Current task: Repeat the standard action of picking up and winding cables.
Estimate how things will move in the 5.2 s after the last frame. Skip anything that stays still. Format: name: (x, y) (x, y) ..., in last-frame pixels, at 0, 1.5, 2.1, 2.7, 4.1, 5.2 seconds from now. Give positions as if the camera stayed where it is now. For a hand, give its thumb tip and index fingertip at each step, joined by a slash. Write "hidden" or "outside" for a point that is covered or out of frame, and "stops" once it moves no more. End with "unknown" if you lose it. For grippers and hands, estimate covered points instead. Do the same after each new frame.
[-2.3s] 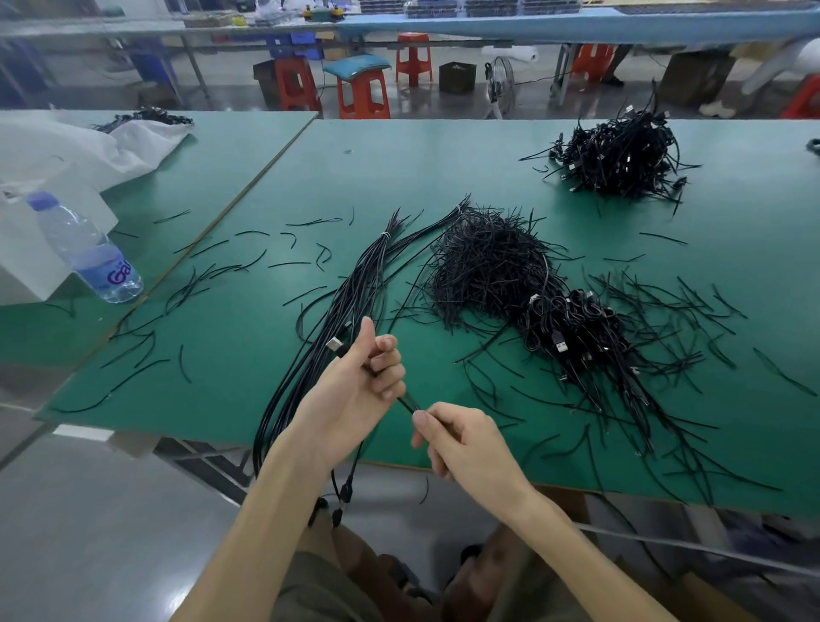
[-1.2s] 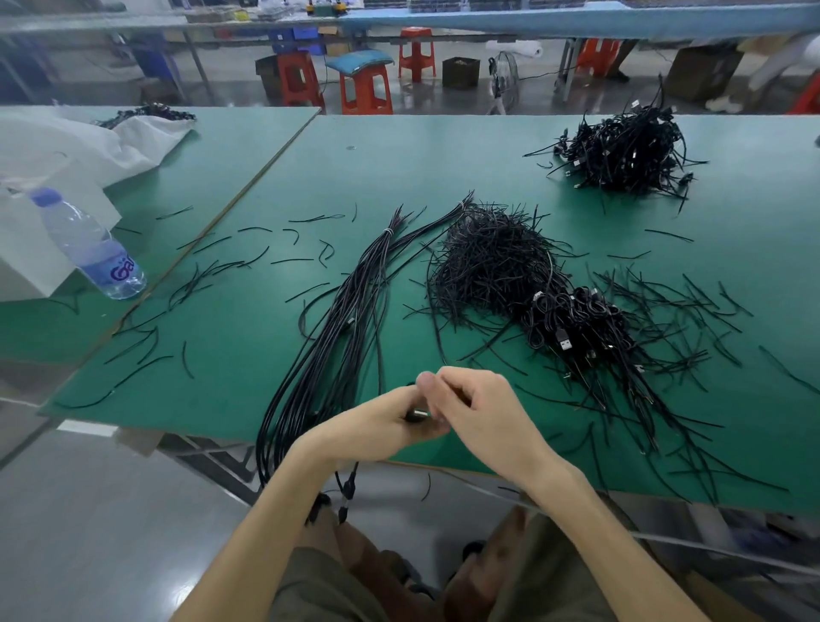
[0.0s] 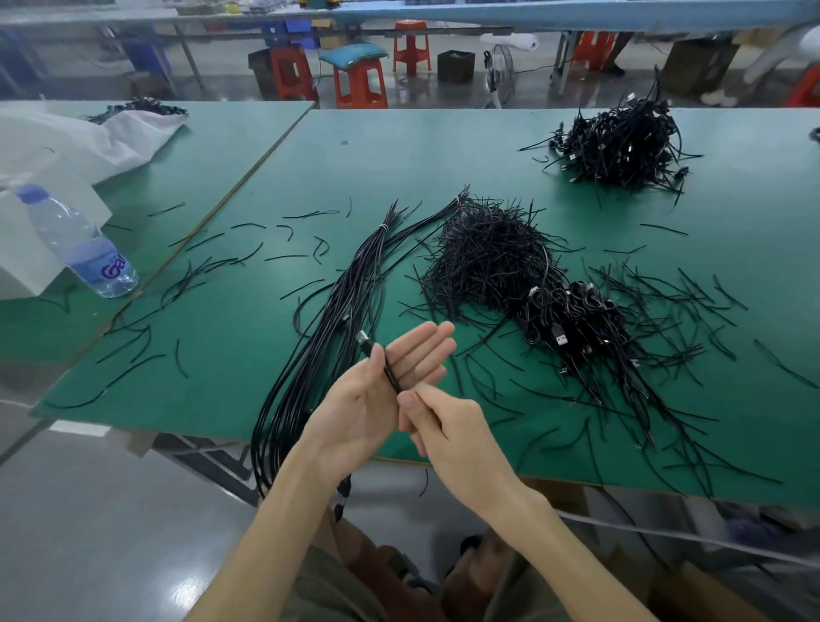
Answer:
black USB cable: (389, 376) (414, 381) (396, 361) (398, 365) (431, 386) (417, 394)
left hand: (388, 341)/(436, 331) (432, 399)/(452, 407) (384, 331)/(423, 321) (373, 340)/(366, 347) (433, 368)/(456, 381) (427, 386)/(421, 389)
right hand: (403, 393)/(412, 432) (441, 339)/(459, 394) (413, 368)/(423, 410) (391, 409)/(401, 373) (428, 406)/(416, 367) (455, 421)/(432, 399)

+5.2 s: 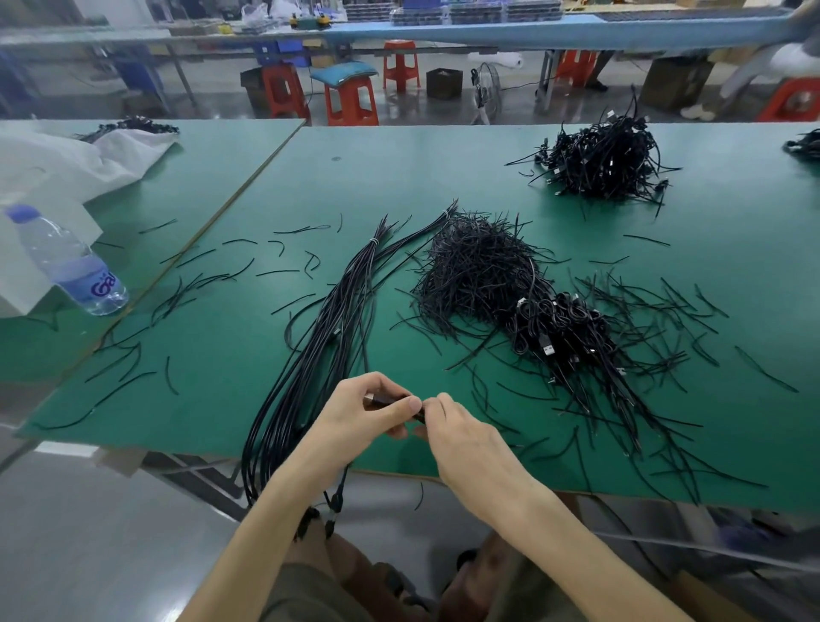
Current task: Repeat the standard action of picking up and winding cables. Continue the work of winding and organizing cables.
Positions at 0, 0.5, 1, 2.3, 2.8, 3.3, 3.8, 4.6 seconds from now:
black USB cable: (407, 408) (395, 410) (366, 366) (430, 375) (425, 381) (411, 384) (406, 388) (413, 393)
left hand: (417, 400)/(411, 402) (398, 398)/(389, 424) (353, 367)/(366, 397) (408, 382)/(410, 413) (407, 371)/(418, 414) (392, 370)/(393, 410) (386, 377)/(425, 388) (398, 380)/(403, 431)
right hand: (446, 434)/(423, 413) (430, 406)/(404, 403) (436, 329)/(450, 303) (415, 386)/(446, 382) (408, 389)/(439, 379) (403, 403)/(416, 377) (393, 410)/(394, 377) (404, 406)/(409, 397)

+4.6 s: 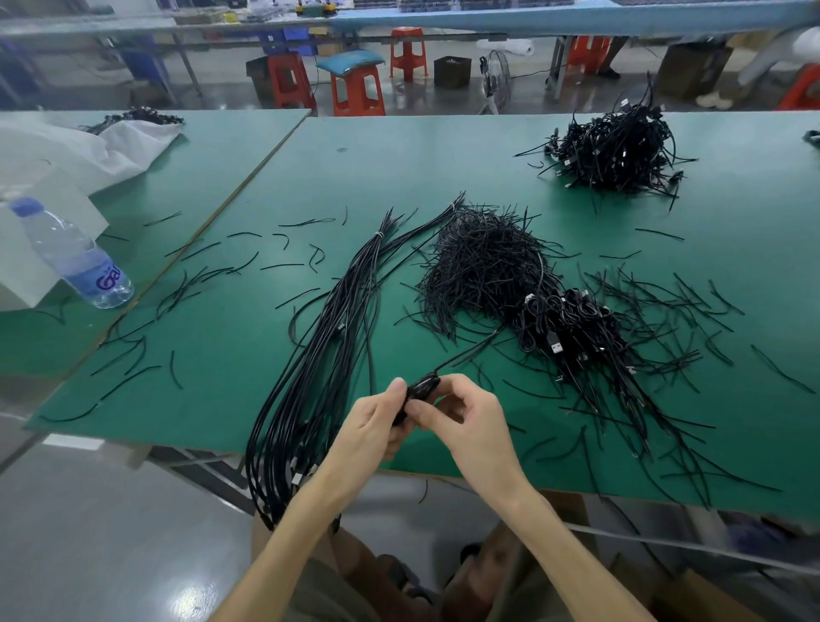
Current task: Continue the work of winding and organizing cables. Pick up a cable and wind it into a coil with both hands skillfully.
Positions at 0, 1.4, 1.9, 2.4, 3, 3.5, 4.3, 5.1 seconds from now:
black USB cable: (418, 391) (419, 388) (415, 389) (418, 372) (423, 388) (419, 408) (584, 304) (559, 301)
left hand: (402, 378)/(407, 430) (396, 385)/(414, 377) (400, 403)/(426, 338) (418, 359)/(419, 393) (414, 397)/(433, 372) (422, 376)/(415, 432) (379, 412)/(350, 405) (417, 386)/(427, 386)
right hand: (408, 405)/(413, 395) (434, 388)/(442, 397) (436, 383)/(442, 395) (440, 371)/(444, 382) (458, 386)/(448, 390) (447, 387)/(447, 405) (580, 297)/(598, 297) (450, 395)/(426, 388)

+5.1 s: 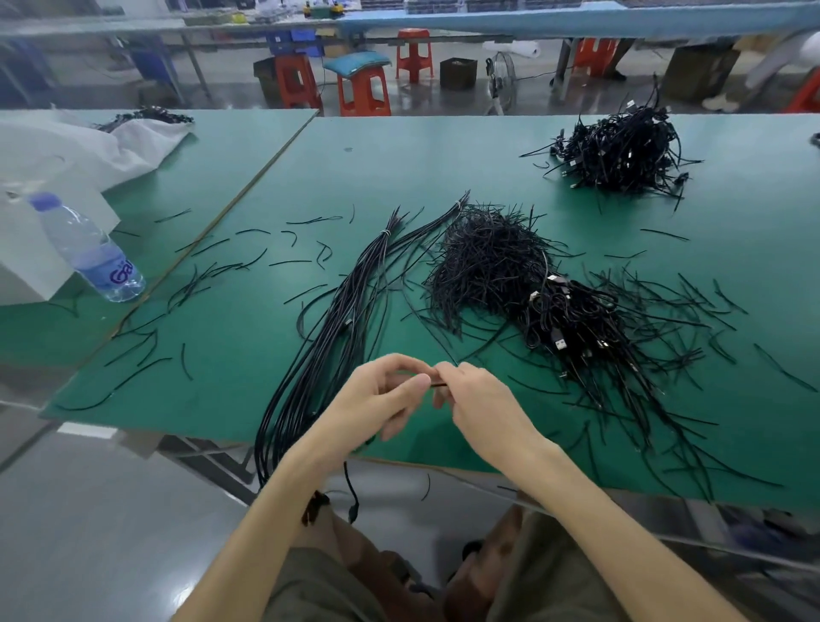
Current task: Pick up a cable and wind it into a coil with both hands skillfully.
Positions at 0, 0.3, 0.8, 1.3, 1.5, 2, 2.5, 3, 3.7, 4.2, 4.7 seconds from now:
black USB cable: (436, 385) (420, 369) (431, 406) (405, 380) (380, 384) (410, 363) (388, 370) (438, 380) (406, 375) (409, 369) (420, 372)
left hand: (424, 377)/(434, 377) (393, 349)/(412, 348) (422, 385)/(413, 430) (392, 341)/(433, 338) (346, 324)/(354, 348) (396, 342)/(437, 341) (362, 339)/(388, 330) (430, 392)/(440, 426) (385, 347)/(422, 340) (371, 337)/(385, 359) (417, 358)/(434, 381)
right hand: (456, 387)/(433, 381) (419, 411)/(433, 420) (446, 398)/(476, 416) (412, 402)/(424, 441) (436, 396)/(469, 423) (415, 377)/(425, 408) (424, 384)/(439, 409) (442, 374)/(451, 379) (418, 373)/(419, 391) (396, 399)/(411, 354) (418, 392)/(423, 364)

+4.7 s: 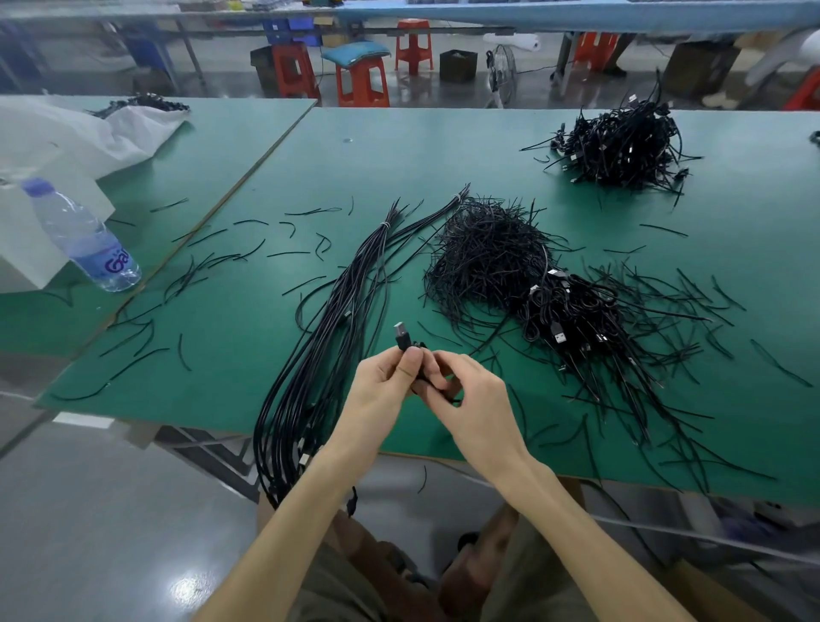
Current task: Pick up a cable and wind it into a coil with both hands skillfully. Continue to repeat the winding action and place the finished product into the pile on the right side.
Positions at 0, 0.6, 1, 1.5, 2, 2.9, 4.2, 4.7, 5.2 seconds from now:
black USB cable: (420, 363) (426, 363) (420, 383) (430, 390) (374, 338) (381, 346) (393, 350) (408, 348) (385, 350)
black twist tie: hidden hidden hidden hidden hidden hidden (406, 346) (396, 351) (387, 360)
left hand: (417, 349)/(434, 373) (415, 359)/(423, 361) (417, 373)/(403, 368) (429, 371)/(416, 407) (363, 335)/(375, 366) (369, 344)/(380, 373) (383, 347)/(392, 377) (390, 342)/(407, 375) (372, 339)/(380, 376)
right hand: (418, 383)/(423, 355) (417, 383)/(416, 362) (432, 391)/(427, 387) (445, 399)/(436, 387) (458, 367)/(478, 334) (446, 334)/(464, 323) (405, 350)/(418, 350) (393, 353)/(424, 356) (390, 364)/(407, 350)

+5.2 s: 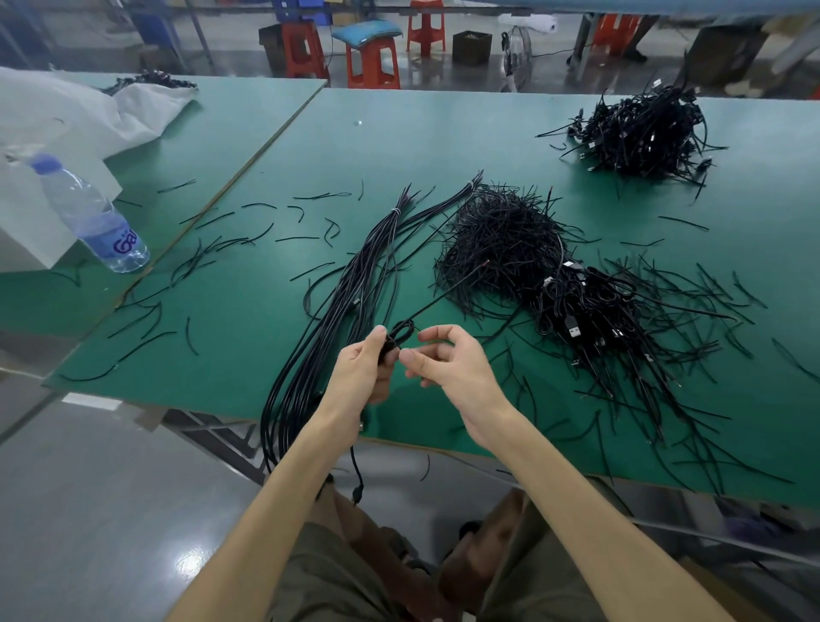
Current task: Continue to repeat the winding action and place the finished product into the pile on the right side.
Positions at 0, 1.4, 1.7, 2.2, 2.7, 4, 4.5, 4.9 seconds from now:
black USB cable: (396, 339) (401, 346) (399, 348) (410, 345) (427, 347) (422, 369) (427, 362) (433, 362)
black twist tie: (397, 349) hidden hidden (417, 344) hidden hidden (433, 363) (439, 360)
left hand: (382, 327)/(390, 365) (392, 335)/(385, 373) (389, 336)/(380, 376) (389, 343)/(405, 334) (423, 361)/(450, 328) (429, 339)/(421, 342) (412, 364)/(449, 328) (418, 364)/(437, 340)
right hand: (400, 353)/(418, 339) (408, 354)/(419, 365) (405, 358)/(416, 372) (431, 339)/(437, 354) (449, 343)/(446, 357) (445, 361)/(446, 374) (449, 354)/(452, 369) (456, 357)/(453, 367)

